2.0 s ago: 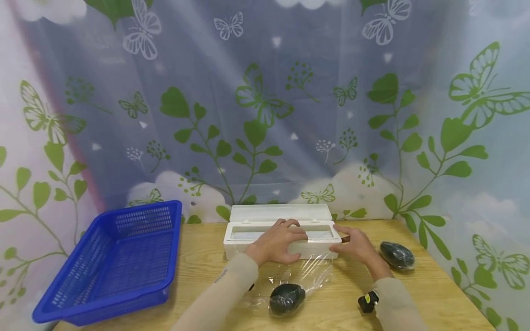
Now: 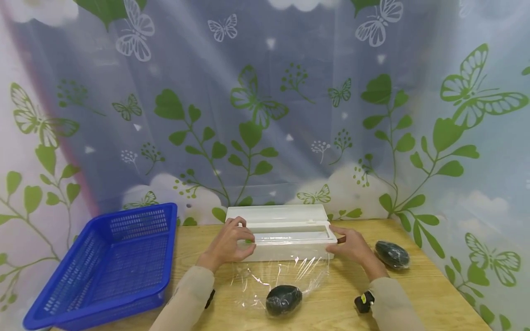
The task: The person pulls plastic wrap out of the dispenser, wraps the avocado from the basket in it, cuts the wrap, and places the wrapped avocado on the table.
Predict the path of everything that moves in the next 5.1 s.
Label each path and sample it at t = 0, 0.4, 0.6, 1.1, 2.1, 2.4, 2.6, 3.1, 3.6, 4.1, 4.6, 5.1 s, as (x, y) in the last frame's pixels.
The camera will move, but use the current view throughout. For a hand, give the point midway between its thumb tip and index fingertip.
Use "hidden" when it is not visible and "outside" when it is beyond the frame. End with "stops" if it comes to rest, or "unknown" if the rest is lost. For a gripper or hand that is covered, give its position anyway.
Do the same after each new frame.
dark green avocado: (283, 300) (283, 300) (283, 300) (283, 300) (283, 300) (286, 298) (286, 298) (285, 301) (280, 296) (280, 293) (279, 288) (280, 287)
clear plastic wrap sheet: (283, 279) (283, 279) (283, 279) (283, 279) (283, 279) (297, 283) (298, 284) (292, 289) (279, 297) (278, 293) (278, 289) (278, 288)
small green slide cutter: (248, 241) (247, 242) hidden hidden (223, 242) stops
left hand: (255, 240) (254, 240) (250, 240) (231, 241) (275, 277) (286, 295) (285, 292) (284, 289) (279, 278) (276, 276) (277, 278) (277, 284)
right hand: (325, 233) (324, 233) (324, 233) (323, 233) (328, 227) (320, 225) (312, 231) (295, 272) (286, 285) stops

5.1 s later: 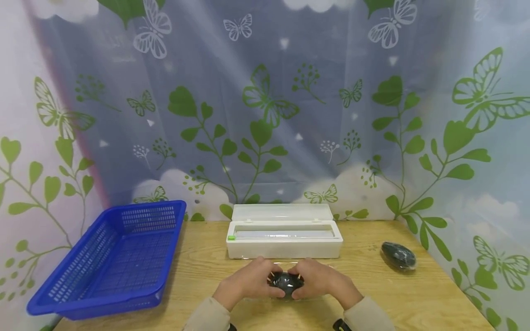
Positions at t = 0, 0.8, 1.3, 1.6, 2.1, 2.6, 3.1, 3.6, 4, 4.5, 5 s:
clear plastic wrap sheet: (287, 284) (286, 283) (286, 287) (286, 286) (287, 285) (286, 286) (287, 288) (286, 286) (287, 286) (287, 292) (295, 296)
left hand: (284, 281) (283, 281) (283, 280) (285, 277) (285, 279) (285, 277) (284, 281) (285, 279) (284, 279) (284, 283) (284, 267)

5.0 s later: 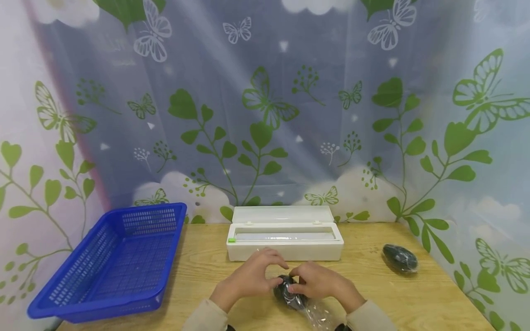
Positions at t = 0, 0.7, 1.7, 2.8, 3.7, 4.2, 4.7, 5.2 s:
dark green avocado: (290, 292) (289, 292) (288, 295) (286, 269) (285, 262) (287, 284) (287, 297) (284, 296)
clear plastic wrap sheet: (295, 299) (289, 296) (288, 303) (284, 282) (285, 262) (287, 287) (287, 300) (284, 299)
left hand: (285, 269) (286, 276) (284, 286) (284, 261) (281, 247) (286, 269) (287, 280) (283, 280)
right hand: (287, 280) (289, 271) (290, 286) (286, 265) (284, 255) (287, 268) (288, 278) (288, 279)

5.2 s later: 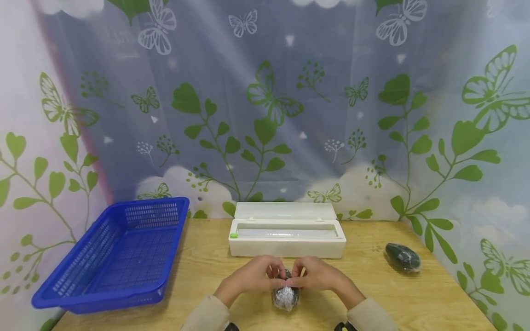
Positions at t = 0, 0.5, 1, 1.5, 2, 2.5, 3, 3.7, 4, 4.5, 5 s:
left hand: (284, 276) (275, 283) (283, 270) (284, 263) (282, 269) (281, 273) (281, 274) (282, 274) (279, 275) (279, 277) (280, 280)
right hand: (290, 275) (287, 281) (286, 271) (284, 259) (285, 270) (287, 265) (287, 266) (285, 267) stops

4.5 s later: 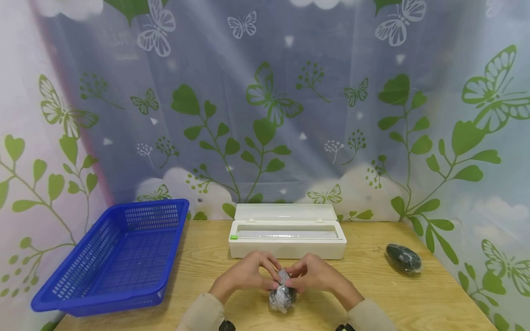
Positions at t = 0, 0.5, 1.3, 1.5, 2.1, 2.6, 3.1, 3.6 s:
dark green avocado: (282, 293) (283, 292) (286, 285) (292, 279) (338, 260) (366, 255) (373, 259) (375, 260)
clear plastic wrap sheet: (282, 293) (283, 292) (286, 285) (292, 279) (338, 260) (366, 255) (373, 259) (375, 260)
left hand: (279, 278) (281, 281) (287, 272) (292, 268) (334, 252) (360, 246) (367, 251) (366, 250)
right hand: (283, 272) (285, 272) (289, 268) (294, 263) (336, 246) (363, 241) (368, 244) (371, 245)

